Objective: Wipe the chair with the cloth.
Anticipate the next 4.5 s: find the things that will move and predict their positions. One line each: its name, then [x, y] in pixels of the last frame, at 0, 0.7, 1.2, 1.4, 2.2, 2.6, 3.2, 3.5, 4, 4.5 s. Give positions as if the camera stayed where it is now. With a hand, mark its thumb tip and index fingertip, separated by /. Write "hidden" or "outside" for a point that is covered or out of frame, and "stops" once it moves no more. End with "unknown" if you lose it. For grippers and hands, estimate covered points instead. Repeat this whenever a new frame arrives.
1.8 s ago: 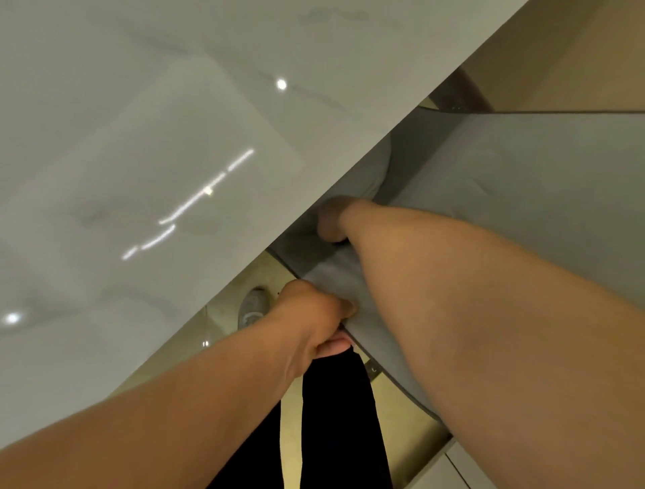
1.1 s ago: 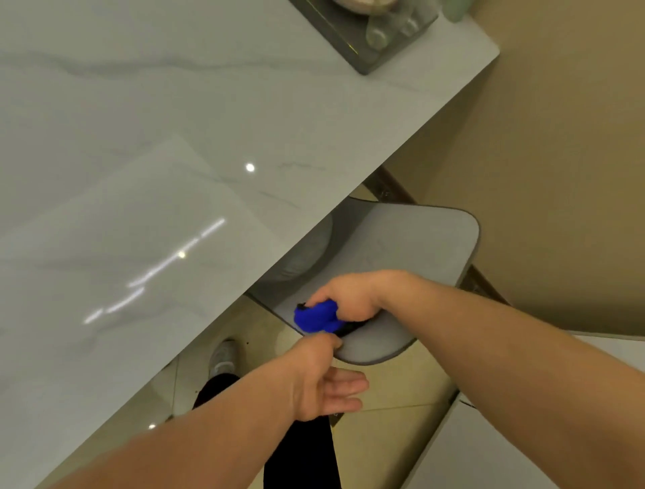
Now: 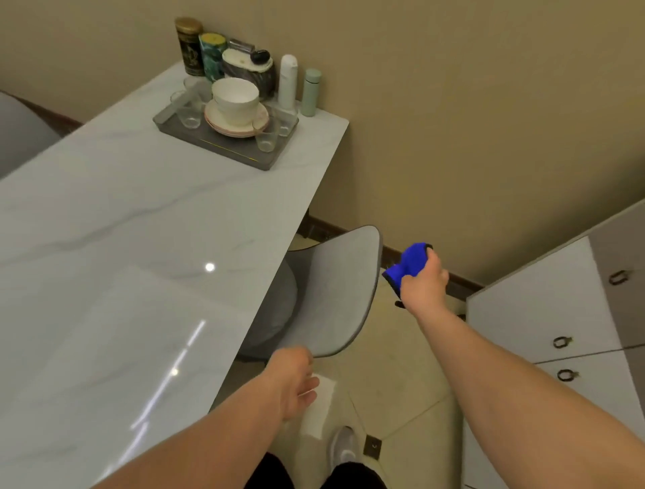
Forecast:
blue and black cloth: [407, 268] [372, 294] outside outside outside hidden outside outside outside outside
left hand: [308, 362]/[313, 362] [333, 429]/[339, 428] outside outside unknown
right hand: [411, 282]/[424, 251] [378, 310]/[381, 272] outside/[292, 455] outside outside unknown

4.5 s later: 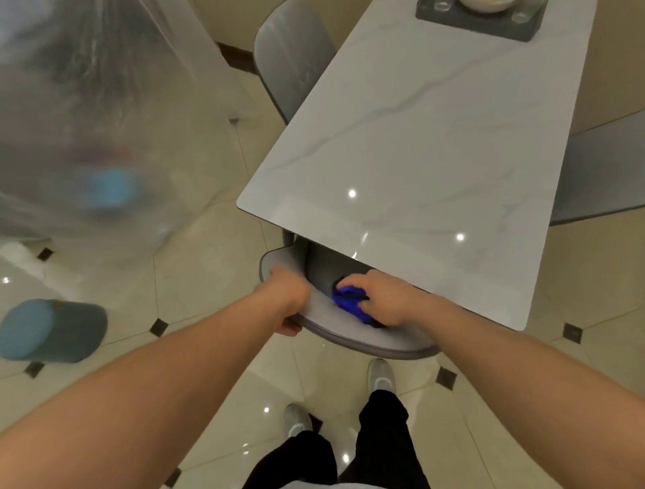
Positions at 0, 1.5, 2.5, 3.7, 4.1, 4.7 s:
blue and black cloth: [354, 303] [355, 307] [339, 294] hidden hidden hidden
left hand: [297, 292]/[287, 289] [279, 273]/[274, 255] [279, 274]/[276, 256] [279, 273]/[275, 257] [278, 274]/[276, 257] [277, 280]/[269, 259]
right hand: [363, 305]/[342, 288] [363, 310]/[355, 311] [340, 299]/[336, 287] unknown

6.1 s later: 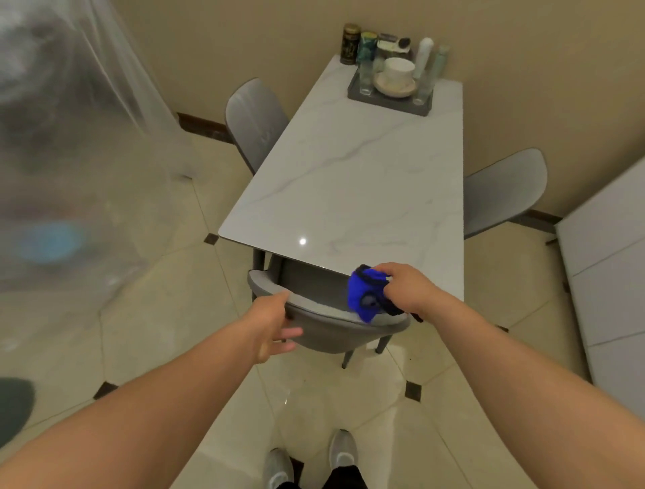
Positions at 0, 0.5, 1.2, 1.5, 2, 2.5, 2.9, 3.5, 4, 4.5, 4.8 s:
blue and black cloth: [371, 293] [374, 279] [294, 288] [229, 205] [162, 134] [150, 75] [194, 91] [230, 87] [257, 100] [249, 102] [247, 129]
left hand: [285, 295]/[289, 305] [297, 305]/[305, 301] [275, 314]/[283, 318] [213, 287]/[228, 283] [137, 121]/[150, 113] [154, 62]/[152, 52] [181, 66]/[197, 68] [228, 75]/[232, 81] [248, 80]/[244, 88] [249, 87]/[244, 93] [238, 85]/[233, 94]
right hand: [392, 290]/[368, 275] [392, 273]/[367, 261] [305, 290]/[298, 300] [241, 213]/[228, 195] [166, 136]/[165, 125] [154, 62]/[154, 76] [191, 82]/[210, 91] [231, 84]/[242, 80] [245, 97]/[248, 97] [254, 99]/[257, 98] [249, 123]/[257, 132]

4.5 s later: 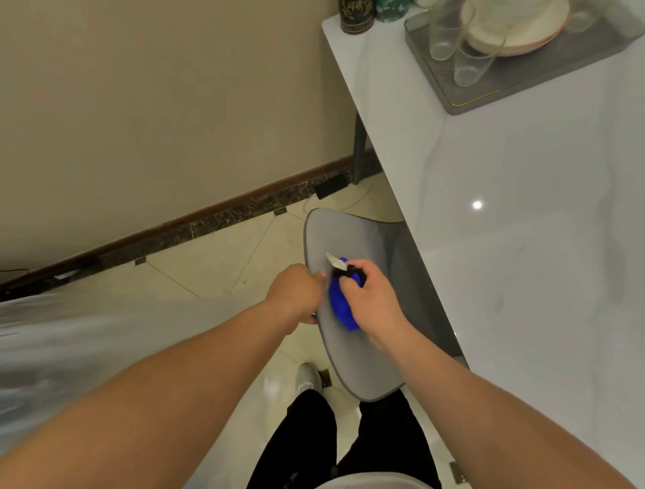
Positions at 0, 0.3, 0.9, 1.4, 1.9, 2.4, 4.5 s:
blue and black cloth: [346, 296] [364, 328] [312, 386] [279, 277] [360, 335] [396, 350] [383, 318]
left hand: [324, 270]/[318, 282] [308, 290]/[308, 306] [254, 296]/[263, 289] [239, 291]/[243, 288] [319, 281]/[315, 258] [341, 283]/[340, 263] unknown
right hand: [348, 282]/[347, 271] [362, 319]/[375, 314] [304, 407]/[311, 367] [266, 270]/[284, 248] [363, 318]/[369, 314] [401, 341]/[403, 345] [388, 304]/[390, 321]

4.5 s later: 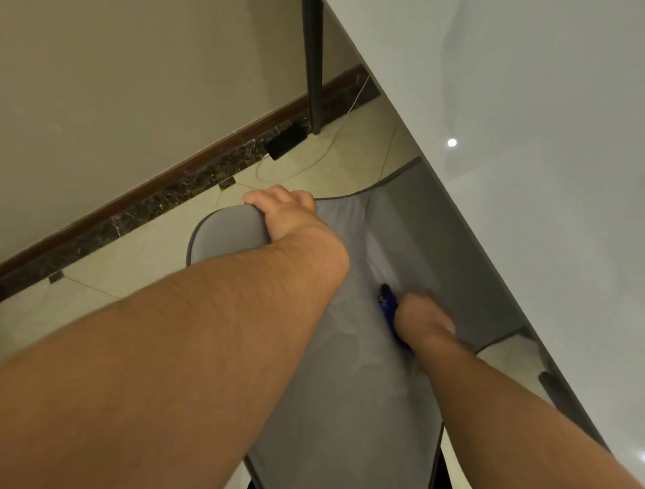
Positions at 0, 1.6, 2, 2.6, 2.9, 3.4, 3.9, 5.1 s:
blue and black cloth: [391, 313] hidden [341, 252] [356, 218] [357, 268] [268, 242] outside hidden

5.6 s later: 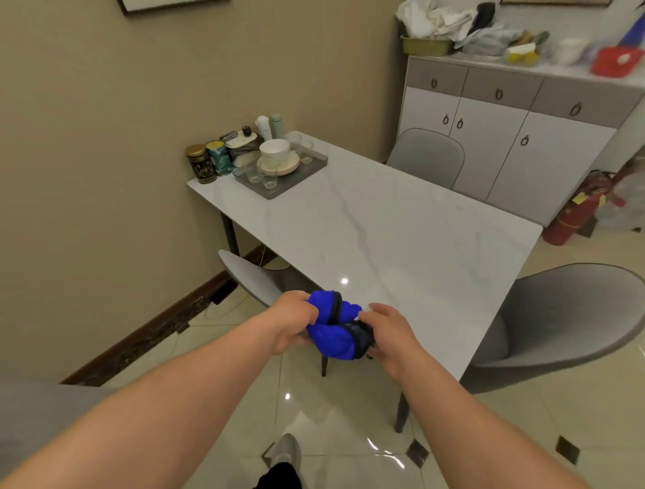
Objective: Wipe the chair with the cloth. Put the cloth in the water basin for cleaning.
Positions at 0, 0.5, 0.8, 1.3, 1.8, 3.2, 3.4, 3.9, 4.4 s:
blue and black cloth: [338, 326] [310, 303] [308, 304] [261, 273] [264, 282] [599, 277] outside outside outside
left hand: [311, 323]/[324, 311] [281, 278]/[281, 284] [253, 290]/[266, 284] [249, 298]/[258, 289] [249, 295]/[257, 287] [603, 273]/[576, 262] outside outside outside
right hand: [357, 316]/[362, 307] [306, 304]/[312, 294] [307, 301]/[315, 295] [261, 278]/[261, 269] [266, 287]/[263, 290] [622, 258]/[594, 256] outside outside outside

